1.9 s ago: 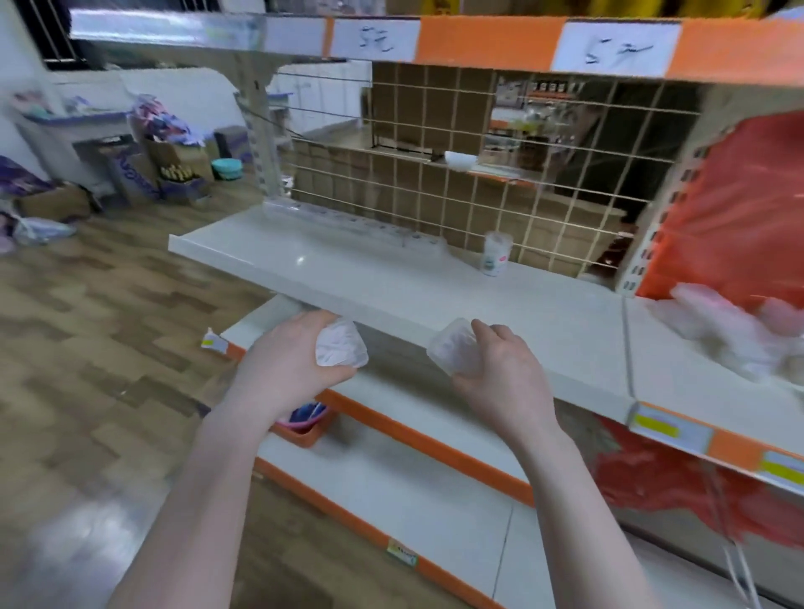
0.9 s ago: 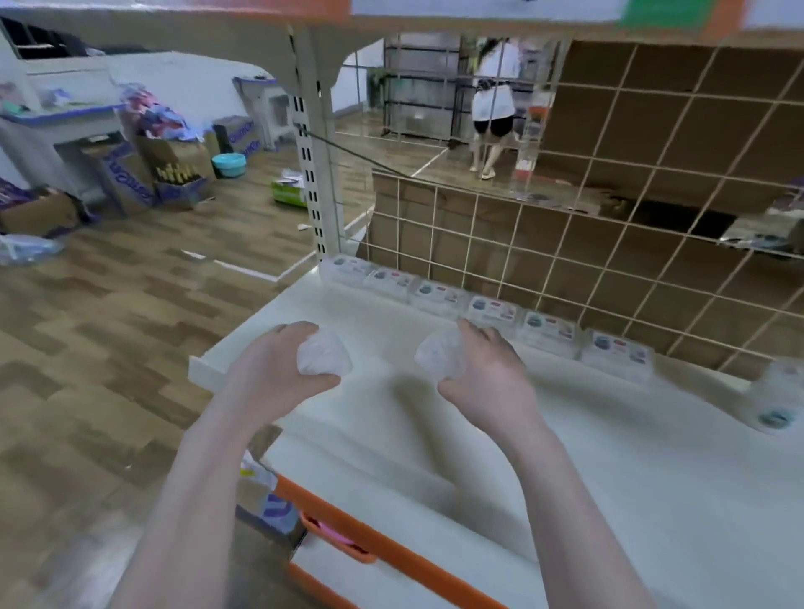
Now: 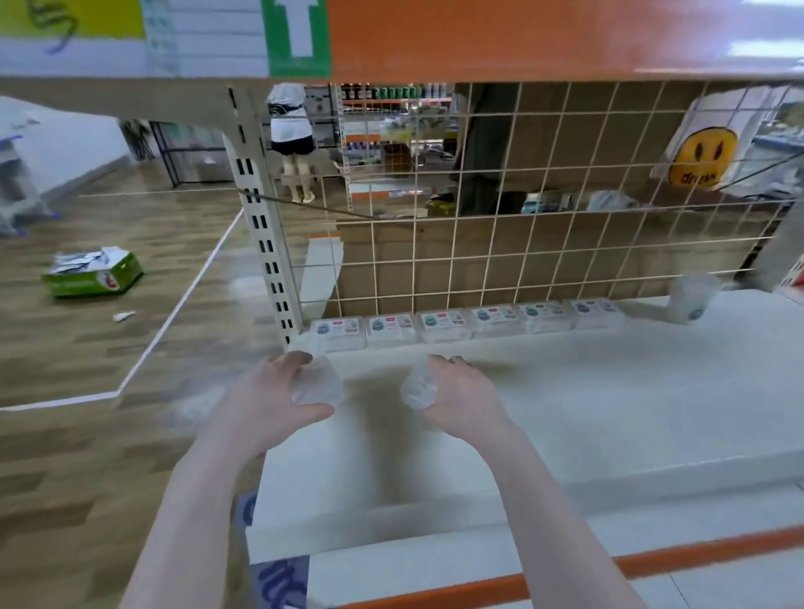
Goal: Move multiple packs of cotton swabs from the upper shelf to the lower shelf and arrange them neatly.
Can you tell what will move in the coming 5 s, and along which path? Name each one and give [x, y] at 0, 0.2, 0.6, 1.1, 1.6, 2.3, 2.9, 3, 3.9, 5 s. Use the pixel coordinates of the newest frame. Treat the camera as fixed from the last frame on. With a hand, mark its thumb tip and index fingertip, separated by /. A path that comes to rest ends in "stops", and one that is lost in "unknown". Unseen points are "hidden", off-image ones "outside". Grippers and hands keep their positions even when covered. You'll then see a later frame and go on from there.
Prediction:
clear box of cotton swabs: [318, 383] [316, 383] [293, 390] [286, 388] [285, 396] [269, 400] [258, 406] [256, 408] [261, 403] [415, 395]
clear box of cotton swabs: [421, 387] [418, 391] [398, 373] [397, 371] [397, 377] [385, 384] [371, 387] [360, 382] [336, 359] [342, 358]
left hand: [331, 400]/[313, 350] [330, 401]/[309, 350] [307, 407]/[287, 356] [300, 405]/[280, 358] [300, 408]/[278, 361] [286, 415]/[262, 371] [277, 419]/[253, 376] [275, 421]/[250, 378] [280, 415]/[260, 373] [431, 413]/[413, 362]
right hand: [422, 404]/[429, 377] [420, 404]/[427, 376] [385, 386]/[391, 342] [408, 387]/[409, 341] [389, 412]/[403, 360] [373, 406]/[368, 360] [374, 395]/[361, 361] [363, 391]/[357, 357] [352, 364]/[346, 346] [494, 374]/[494, 360]

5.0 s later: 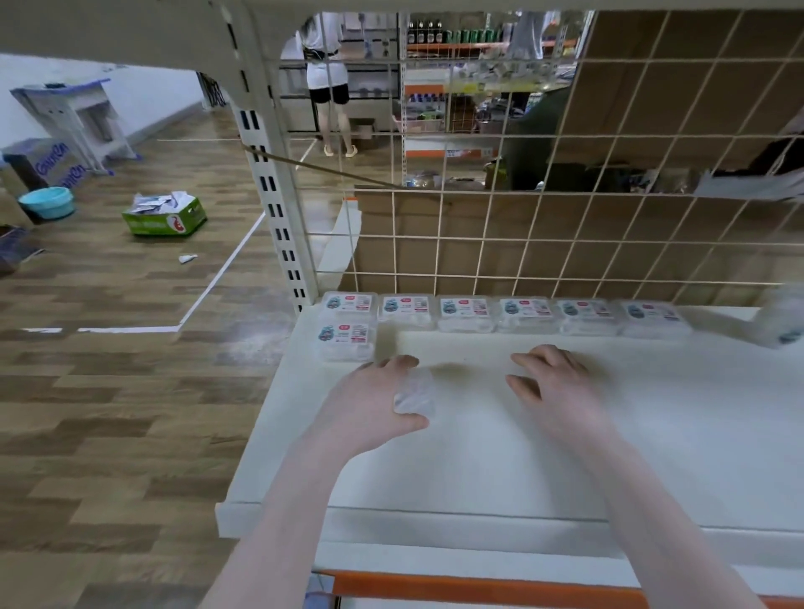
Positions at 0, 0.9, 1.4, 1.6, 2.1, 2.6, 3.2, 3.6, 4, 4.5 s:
clear box of cotton swabs: [413, 392] [427, 390] [429, 373] [428, 365] [418, 346] [417, 340] [417, 342] [406, 342] [406, 342] hidden
left hand: [429, 414]/[419, 353] [444, 362]/[448, 349] [446, 394]/[446, 344] [440, 382]/[441, 340] [426, 361]/[430, 330] [417, 356]/[426, 329] [442, 372]/[422, 344] [432, 417]/[434, 380] [526, 430]/[526, 390] outside
right hand: [511, 378]/[515, 361] [517, 372]/[513, 354] [518, 372]/[514, 354] [519, 372]/[515, 356] [519, 374]/[515, 359] [520, 381]/[517, 368] [520, 400]/[522, 386] [573, 407]/[578, 394] [711, 527]/[726, 502] outside

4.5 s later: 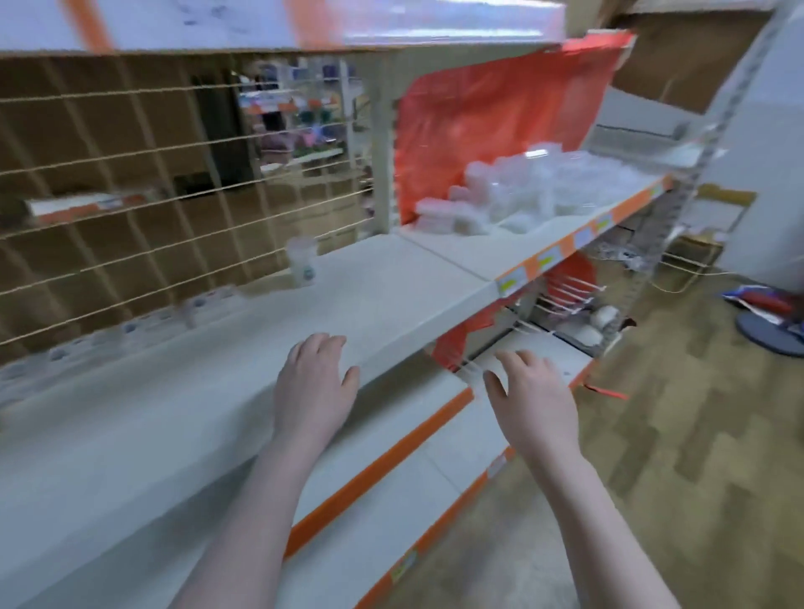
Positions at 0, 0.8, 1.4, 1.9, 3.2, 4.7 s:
clear box of cotton swabs: hidden hidden [499, 180] [492, 179] [472, 193] [519, 190]
left hand: [351, 359]/[341, 331] [474, 235]/[464, 221] [457, 211]/[446, 205] [461, 211]/[442, 203] [444, 209]/[428, 200] [492, 215]/[472, 195]
right hand: [491, 376]/[501, 369] [545, 248]/[552, 241] [519, 190]/[515, 188] [494, 181]/[495, 184] [480, 211]/[472, 184] [526, 208]/[519, 179]

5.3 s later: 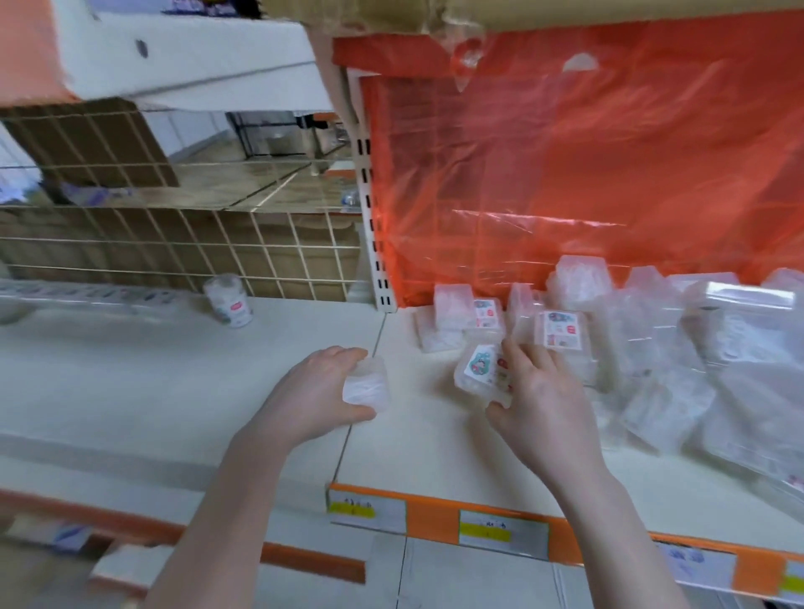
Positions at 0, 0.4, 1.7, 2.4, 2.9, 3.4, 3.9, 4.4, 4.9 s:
clear box of cotton swabs: [485, 372] [325, 396] outside outside [0, 312] [9, 312] stops
clear box of cotton swabs: [366, 385] [209, 415] outside outside outside outside outside outside [14, 354]
left hand: [380, 402]/[373, 338] [216, 433]/[221, 367] outside outside outside outside outside outside [3, 369]/[39, 328]
right hand: [506, 432]/[509, 368] [339, 423]/[340, 373] [1, 335]/[11, 307] outside/[1, 286] [0, 317]/[9, 294] [9, 313]/[21, 298] [18, 319]/[41, 307] [73, 340]/[95, 330] [113, 355]/[120, 346]

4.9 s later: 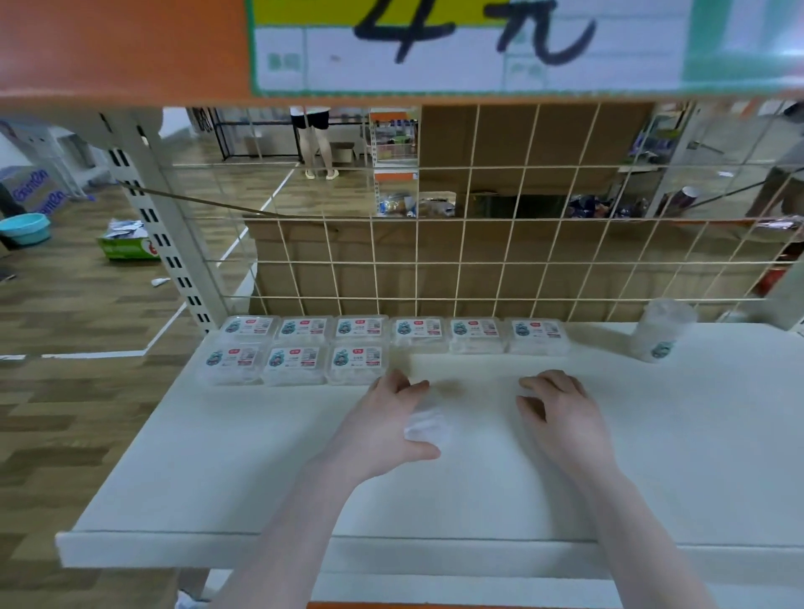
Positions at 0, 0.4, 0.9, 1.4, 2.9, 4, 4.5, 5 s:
clear box of cotton swabs: [426, 422] [439, 404] [440, 385] [438, 396] [447, 411] [429, 359] [434, 361] [424, 364]
left hand: [441, 447]/[432, 383] [449, 393]/[446, 379] [446, 373]/[446, 348] [442, 386]/[444, 361] [448, 426]/[463, 371] [455, 368]/[426, 332] [457, 387]/[422, 349] [454, 432]/[430, 387]
right hand: [527, 409]/[527, 396] [526, 409]/[525, 392] [526, 405]/[524, 390] [529, 410]/[525, 395] [528, 406]/[528, 395] [528, 414]/[526, 401] [537, 428]/[545, 414] [613, 488]/[623, 472]

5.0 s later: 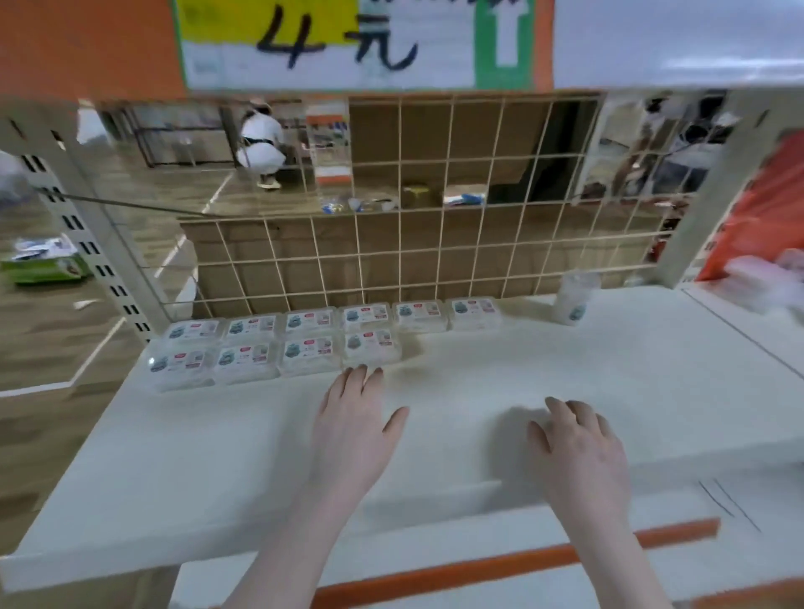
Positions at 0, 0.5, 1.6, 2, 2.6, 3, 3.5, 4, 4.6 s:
left hand: [404, 403]/[380, 366] [547, 461]/[522, 399] outside outside outside outside outside outside outside
right hand: [542, 432]/[550, 418] [714, 571]/[759, 552] outside outside outside outside outside outside outside

